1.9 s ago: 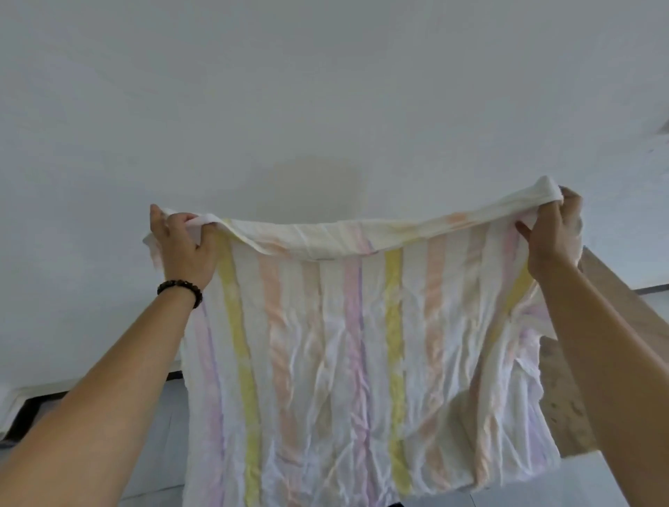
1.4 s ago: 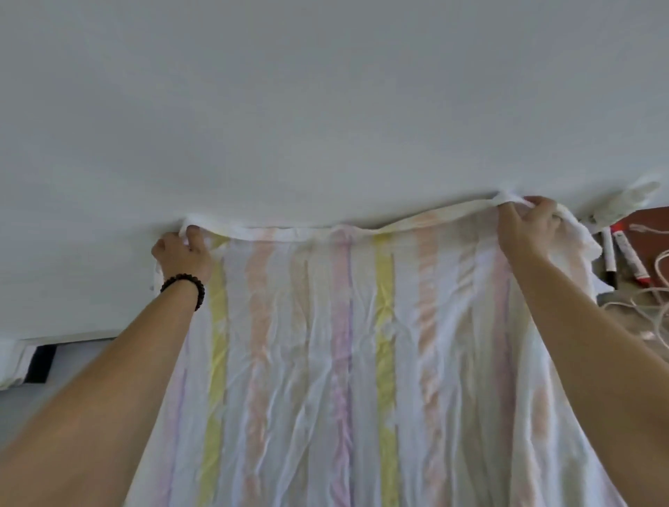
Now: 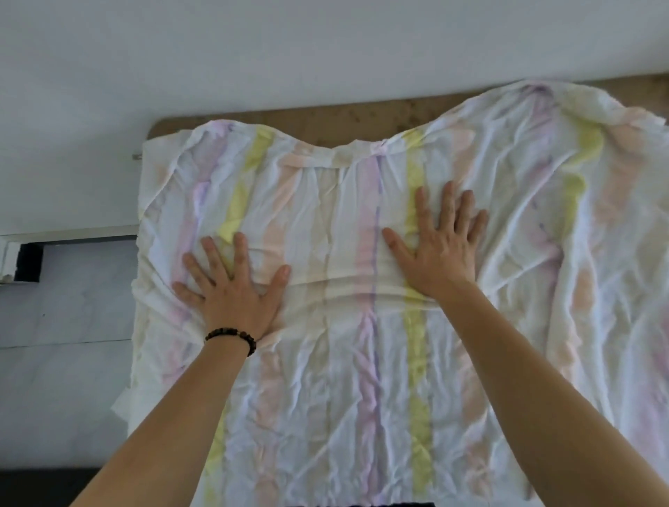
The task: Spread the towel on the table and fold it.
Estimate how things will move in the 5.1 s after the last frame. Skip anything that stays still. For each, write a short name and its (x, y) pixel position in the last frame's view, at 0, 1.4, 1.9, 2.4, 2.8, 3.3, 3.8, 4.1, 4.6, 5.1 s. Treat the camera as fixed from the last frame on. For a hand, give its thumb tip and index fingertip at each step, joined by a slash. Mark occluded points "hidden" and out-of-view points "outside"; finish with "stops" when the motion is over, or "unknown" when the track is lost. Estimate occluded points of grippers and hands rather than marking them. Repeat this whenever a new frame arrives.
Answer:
white towel with pastel stripes: (387, 345) (367, 312) (369, 333) (368, 317) (359, 288) (397, 263) (428, 248) (442, 268) (408, 315) (456, 346)
left hand: (282, 269)/(235, 236) (226, 170)/(191, 145) (218, 166)/(170, 162) (227, 165)/(163, 131) (380, 163)/(361, 117) (527, 143)/(500, 107) (517, 140)/(496, 105) (532, 147)/(516, 108) (609, 442)/(569, 374) (597, 425)/(573, 379)
right hand: (390, 229)/(427, 188) (375, 168)/(406, 128) (381, 153)/(423, 125) (379, 150)/(426, 106) (525, 174)/(536, 147) (586, 133)/(629, 104) (618, 116)/(633, 87) (652, 271)/(666, 242) (657, 302)/outside (663, 315)/(657, 278)

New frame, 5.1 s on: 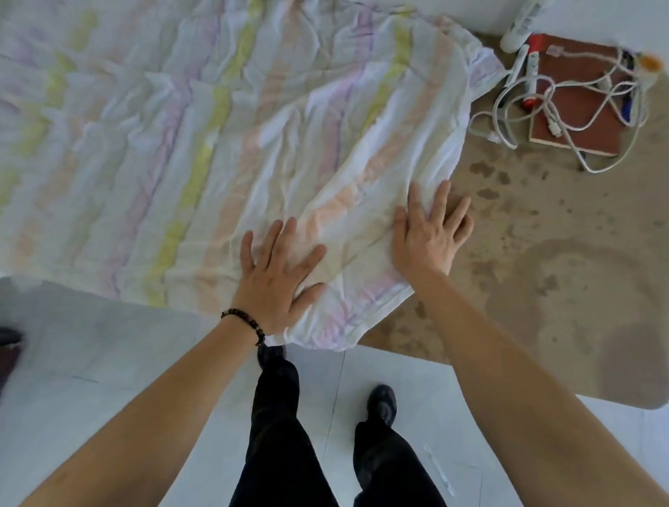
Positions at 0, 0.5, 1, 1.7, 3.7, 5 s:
white towel with pastel stripes: (199, 162) (207, 210) (201, 248) (228, 240) (296, 154) (407, 176)
left hand: (319, 283)/(317, 246) (319, 359)/(290, 345) (255, 364)/(262, 358) (343, 309)/(306, 277) (447, 260)/(409, 221) (552, 382)/(541, 397)
right hand: (403, 211)/(416, 187) (432, 323)/(481, 299) (452, 355)/(445, 355) (452, 322)/(468, 281) (535, 39)/(535, 42) (636, 41)/(627, 13)

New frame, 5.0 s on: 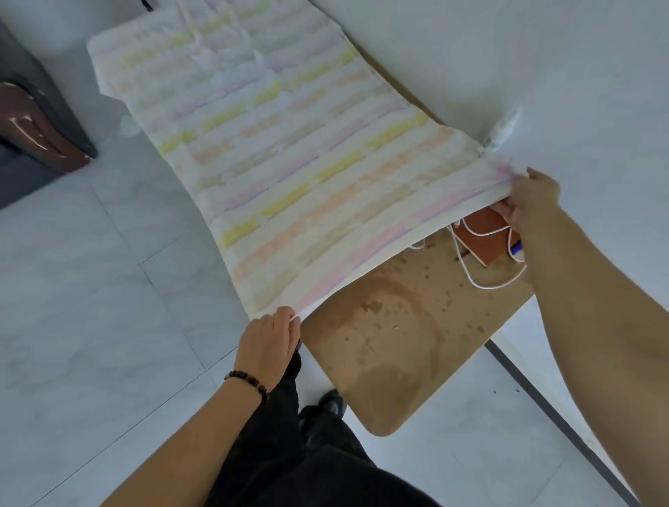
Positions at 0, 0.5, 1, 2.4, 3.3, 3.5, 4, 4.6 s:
white towel with pastel stripes: (298, 146) (297, 151) (291, 149) (275, 142) (220, 75) (205, 79) (217, 77) (244, 83)
left hand: (297, 320)/(287, 326) (265, 358)/(277, 346) (243, 345)/(243, 345) (243, 314)/(244, 315) (118, 102)/(122, 113) (110, 102)/(109, 112) (128, 97)/(123, 80) (273, 72)/(274, 56)

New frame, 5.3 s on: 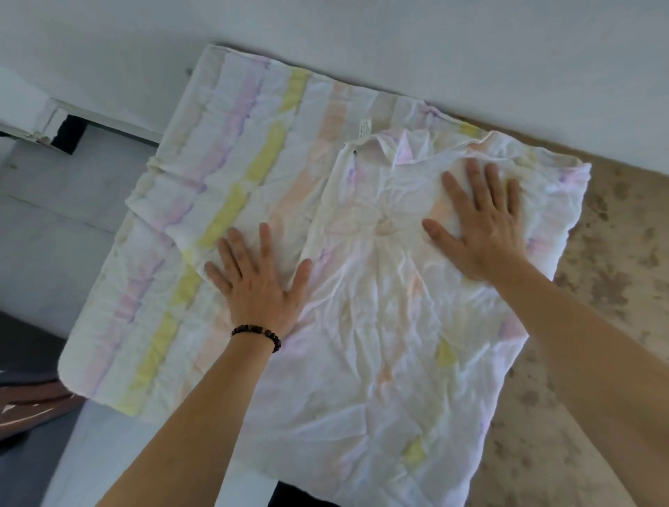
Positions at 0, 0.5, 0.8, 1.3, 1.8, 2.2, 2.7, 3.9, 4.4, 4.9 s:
white towel with pastel stripes: (319, 272) (315, 273) (320, 260) (324, 261) (316, 264) (325, 256) (315, 265) (409, 364) (404, 335) (412, 322)
left hand: (305, 262)/(262, 228) (350, 127)/(335, 96) (399, 166)/(388, 143) (408, 141)/(399, 124) (412, 168)/(399, 119) (422, 175)/(414, 133) (415, 268)/(403, 223) (582, 504)/(524, 451) (496, 391)/(445, 352) (473, 355)/(416, 316)
right hand: (430, 220)/(452, 173) (433, 220)/(454, 175) (433, 222)/(456, 175) (433, 222)/(457, 174) (600, 152)/(609, 158) (552, 197)/(575, 173) (485, 259)/(524, 224) (580, 311)/(609, 260) (616, 210)/(631, 204) outside

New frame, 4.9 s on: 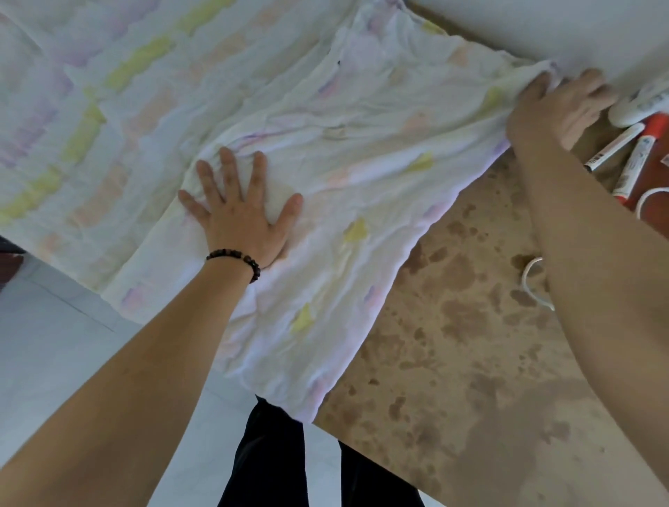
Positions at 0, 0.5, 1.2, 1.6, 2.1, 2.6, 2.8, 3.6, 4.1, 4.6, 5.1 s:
white towel with pastel stripes: (246, 157) (241, 159) (246, 164) (233, 159) (227, 159) (220, 173) (197, 170) (194, 220) (193, 157) (193, 157) (194, 123)
left hand: (297, 196)/(256, 158) (199, 174)/(181, 179) (180, 154)/(174, 166) (180, 154)/(171, 164) (223, 222)/(200, 200) (161, 325)/(132, 292) (148, 313)/(127, 292) (151, 318)/(153, 312) outside outside outside
right hand: (547, 75)/(582, 76) (365, 21)/(379, 17) outside (340, 84)/(367, 40) (339, 251)/(373, 201) (323, 325)/(370, 295) (284, 395)/(348, 383) (270, 400)/(271, 409) (103, 444)/(147, 417) outside outside

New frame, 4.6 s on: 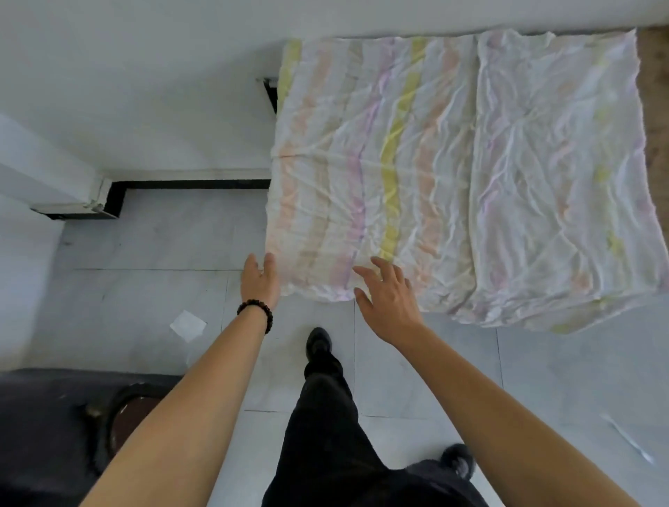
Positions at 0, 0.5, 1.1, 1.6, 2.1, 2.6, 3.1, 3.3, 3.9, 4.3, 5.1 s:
white towel with pastel stripes: (460, 178) (450, 158) (424, 181) (405, 167) (433, 168) (466, 169) (492, 175) (483, 183) (524, 184) (495, 169) (539, 163)
left hand: (271, 255)/(255, 255) (270, 260)/(260, 273) (267, 203)/(282, 226) (213, 196)/(210, 209) (239, 222)/(231, 224) (326, 268)/(320, 267) (486, 304)/(485, 299) (561, 315)/(554, 311) (661, 350)/(650, 348) (629, 334)/(619, 334) (627, 227)/(587, 212)
right hand: (359, 288)/(359, 265) (324, 266)/(332, 267) (261, 149)/(263, 151) (268, 153)/(258, 159) (313, 61)/(326, 58) (406, 80)/(414, 83) (540, 52)/(520, 37) (611, 75)/(595, 57) outside/(647, 67) (640, 151)/(618, 135) (660, 117)/(634, 110)

